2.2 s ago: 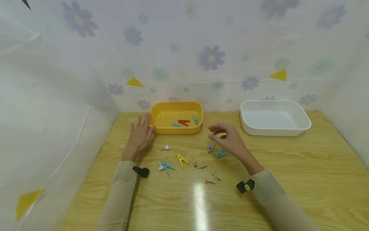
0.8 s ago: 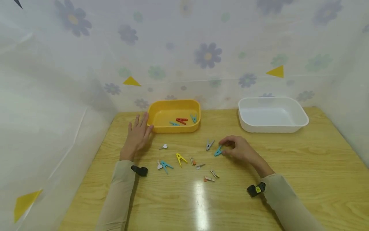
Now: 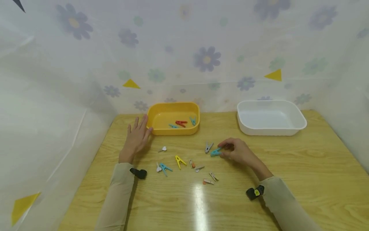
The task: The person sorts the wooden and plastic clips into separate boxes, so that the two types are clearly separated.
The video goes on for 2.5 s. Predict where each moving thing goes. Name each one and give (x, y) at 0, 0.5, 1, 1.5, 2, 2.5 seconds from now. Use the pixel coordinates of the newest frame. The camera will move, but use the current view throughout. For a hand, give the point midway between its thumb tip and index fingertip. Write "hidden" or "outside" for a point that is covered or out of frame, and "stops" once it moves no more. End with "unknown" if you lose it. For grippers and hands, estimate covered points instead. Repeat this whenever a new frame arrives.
blue plastic clothespin: (216, 153) (214, 149) (208, 142) (197, 132) (187, 128) (179, 121)
right hand: (221, 151) (220, 148) (214, 141) (203, 132) (192, 128) (183, 121)

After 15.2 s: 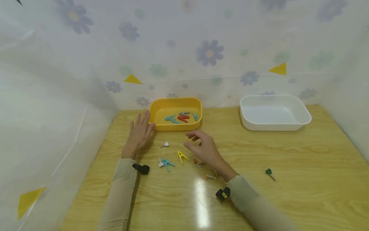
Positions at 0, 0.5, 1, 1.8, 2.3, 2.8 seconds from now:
yellow plastic clothespin: (182, 157) (182, 157) (182, 156) (180, 149) (180, 132) (170, 121)
right hand: (187, 140) (183, 152) (183, 160) (183, 152) (184, 135) (174, 123)

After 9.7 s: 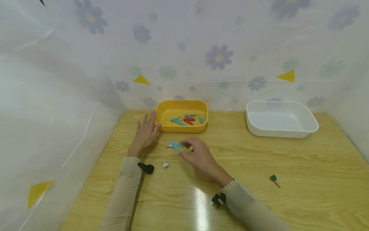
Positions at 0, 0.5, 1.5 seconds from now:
blue plastic clothespin: (176, 146) (177, 136) (175, 117)
right hand: (181, 149) (182, 139) (179, 119)

